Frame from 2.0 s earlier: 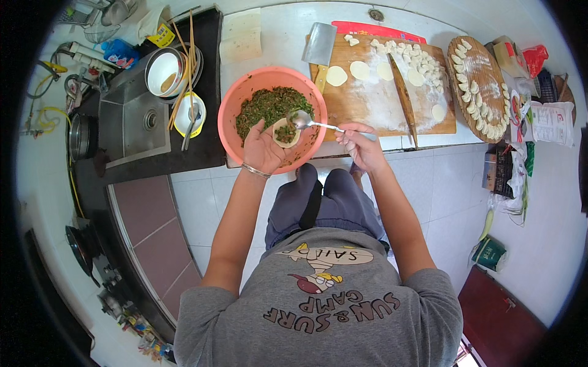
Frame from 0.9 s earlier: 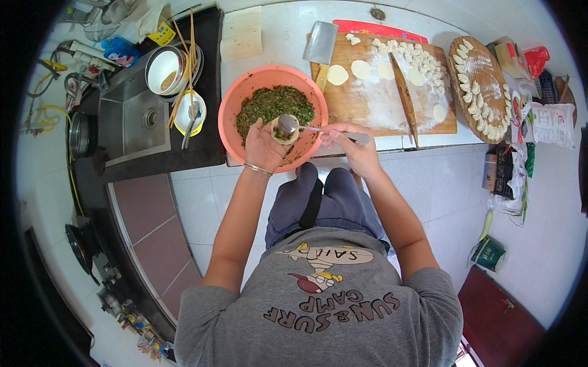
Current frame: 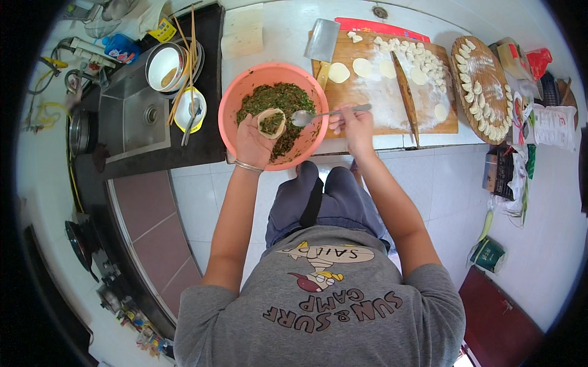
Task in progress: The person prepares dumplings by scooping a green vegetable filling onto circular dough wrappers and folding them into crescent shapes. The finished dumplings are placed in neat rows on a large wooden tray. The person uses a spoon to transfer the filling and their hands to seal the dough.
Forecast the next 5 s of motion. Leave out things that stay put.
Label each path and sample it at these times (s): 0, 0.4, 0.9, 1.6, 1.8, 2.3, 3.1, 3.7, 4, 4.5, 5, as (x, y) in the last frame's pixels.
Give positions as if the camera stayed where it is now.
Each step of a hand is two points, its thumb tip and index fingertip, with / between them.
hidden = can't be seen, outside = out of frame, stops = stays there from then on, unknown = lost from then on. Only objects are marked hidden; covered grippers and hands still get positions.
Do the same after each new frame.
metal spoon: (323, 114) (327, 114) (309, 116) stops
dumpling with green filling: (271, 123) (306, 116) (414, 112) (460, 120) (463, 122) (471, 120) (472, 130) (467, 131) stops
left hand: (250, 114)/(272, 108) (275, 103)/(307, 98) (389, 89)/(417, 96) (456, 105)/(462, 112) (461, 106)/(467, 112) (463, 101)/(472, 111) (465, 113)/(472, 120) (465, 116)/(469, 123) (463, 117)/(467, 125) (461, 117)/(465, 123) (467, 117)/(467, 126)
right hand: (342, 103)/(334, 109) (342, 120)/(344, 116) (422, 135)/(426, 128) (468, 126)/(473, 122) (472, 125)/(475, 121) (486, 129)/(489, 122) (479, 139)/(484, 135) (477, 137)/(480, 133) stops

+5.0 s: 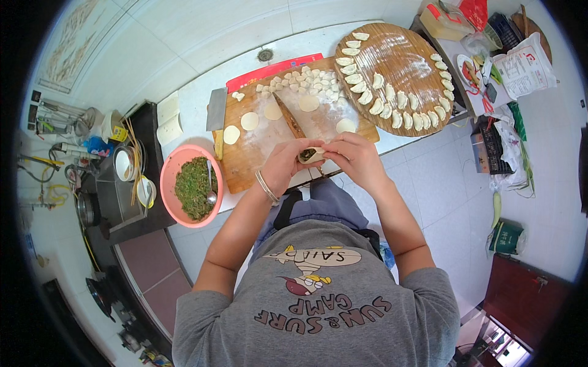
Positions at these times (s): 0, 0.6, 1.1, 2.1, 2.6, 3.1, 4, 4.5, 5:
dumpling with green filling: (311, 155) (321, 138) (321, 147) (327, 154) (330, 157) (328, 160) (329, 157) (318, 132) (323, 134)
left hand: (302, 139)/(321, 144) (291, 126)/(321, 126) (304, 132)/(330, 133) (310, 137)/(337, 138) (315, 139)/(339, 141) (315, 140)/(337, 145) (309, 131)/(338, 144) (286, 118)/(325, 118) (292, 119)/(327, 117)
right hand: (328, 156)/(330, 150) (335, 147)/(333, 136) (331, 151)/(333, 144) (335, 153)/(334, 145) (333, 152)/(335, 145) (331, 152)/(330, 146) (333, 147)/(326, 142) (340, 150)/(336, 144) (339, 143)/(343, 135)

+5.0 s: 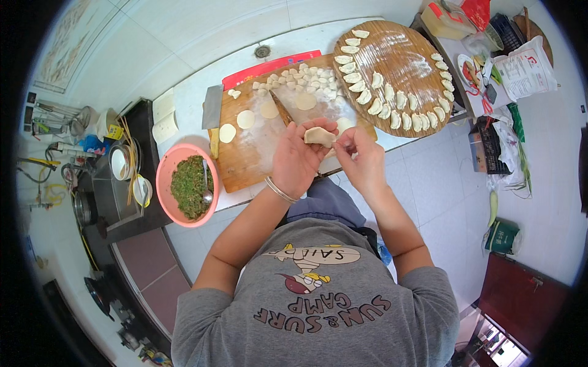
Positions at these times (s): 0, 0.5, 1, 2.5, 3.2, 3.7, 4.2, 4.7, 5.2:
dumpling with green filling: (320, 137) (320, 141) (325, 147) (341, 158) (340, 165) (342, 159) (347, 161) (370, 137) (423, 97)
left hand: (288, 122)/(324, 119) (294, 123)/(328, 125) (299, 127)/(335, 131) (329, 138)/(351, 144) (340, 140)/(355, 156) (335, 131)/(358, 148) (343, 132)/(362, 156) (369, 112)/(383, 127) (396, 115)/(393, 126)
right hand: (336, 146)/(341, 139) (340, 147)/(339, 140) (350, 151)/(343, 146) (355, 153)/(349, 148) (355, 160)/(353, 155) (365, 149)/(360, 143) (361, 157)/(356, 148) (373, 131)/(373, 121) (421, 100)/(422, 93)

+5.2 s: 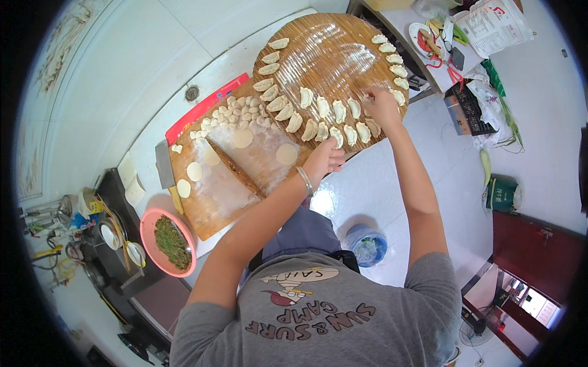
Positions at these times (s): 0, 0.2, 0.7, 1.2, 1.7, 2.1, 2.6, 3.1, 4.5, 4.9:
round dough wrapper: (287, 154) (287, 154) (287, 154) (287, 154) (287, 154) (287, 154) (287, 154) (287, 154) (236, 218) (200, 256)
left hand: (333, 136)/(338, 143) (324, 143)/(327, 147) (299, 153)/(307, 155) (293, 157)/(302, 160) (293, 159)/(300, 160) (293, 160)/(299, 162) (288, 168)/(296, 168) (278, 174)/(288, 166) (218, 213)/(232, 204) (187, 257)/(193, 252)
right hand: (366, 102)/(367, 92) (363, 100)/(362, 91) (387, 122)/(391, 120) (386, 121)/(389, 116) (387, 119)/(388, 118) (383, 122)/(389, 116) (385, 129)/(389, 126) (372, 144)/(380, 137) (227, 223)/(226, 217) (185, 236)/(185, 231)

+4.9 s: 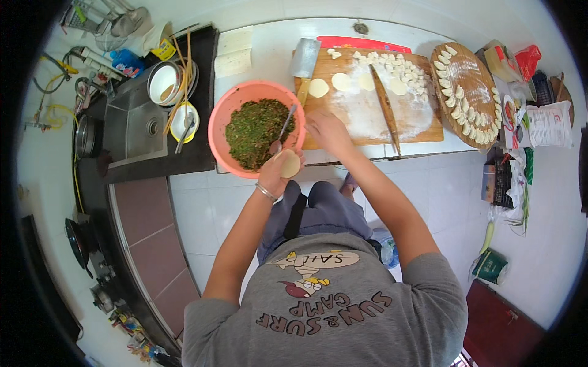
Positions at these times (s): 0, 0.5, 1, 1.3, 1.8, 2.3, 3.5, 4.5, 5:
metal spoon: (285, 128) (278, 137) (288, 131) (289, 140) (296, 142) (286, 147) (281, 153) (265, 149) (273, 132)
round dough wrapper: (288, 164) (251, 179) (245, 174) (247, 171) (244, 165) (247, 166) (239, 169) (256, 148) (259, 142)
left hand: (285, 153)/(295, 151) (240, 168)/(253, 165) (233, 163)/(246, 160) (236, 160)/(248, 157) (233, 156)/(243, 153) (234, 156)/(245, 155) (225, 161)/(236, 159) (229, 138)/(255, 132) (233, 128)/(256, 122)
right hand: (308, 126)/(309, 123) (281, 130)/(283, 130) (293, 137)/(291, 131) (293, 157)/(290, 153) (302, 137)/(298, 137) (297, 150)/(291, 145) (288, 148)/(286, 149) (292, 162)/(283, 157) (304, 151)/(297, 144)

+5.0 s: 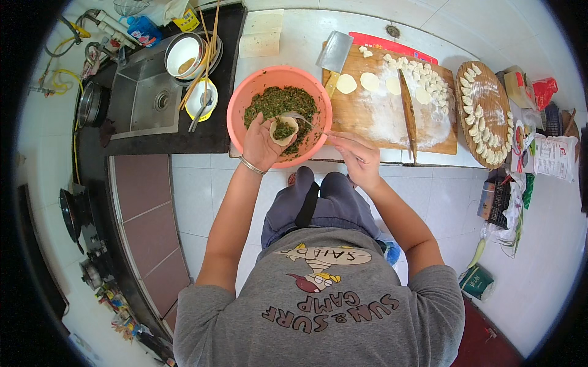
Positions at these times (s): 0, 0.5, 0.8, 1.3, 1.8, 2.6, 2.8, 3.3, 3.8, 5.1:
metal spoon: (311, 125) (307, 137) (311, 138) (311, 134) (306, 144) (337, 156) (337, 156) (337, 156) (337, 156) hidden
round dough wrapper: (283, 130) (288, 130) (292, 130) (290, 132) (284, 133) (341, 129) (375, 133) (417, 140) (442, 146) (511, 258)
left hand: (260, 113)/(285, 110) (263, 111)/(290, 113) (269, 111)/(296, 113) (266, 111)/(294, 114) (270, 116)/(287, 113) (335, 120)/(348, 111) (365, 123)/(375, 115) (410, 134)/(419, 124) (440, 139)/(440, 131) (515, 254)/(510, 260)
right hand: (337, 148)/(332, 140) (331, 165)/(322, 156) (335, 166)/(326, 157) (339, 162)/(333, 150) (318, 162)/(311, 152) (378, 147)/(380, 129) (389, 156)/(389, 150) (432, 154)/(437, 147) (453, 161)/(461, 156) (510, 265)/(513, 265)

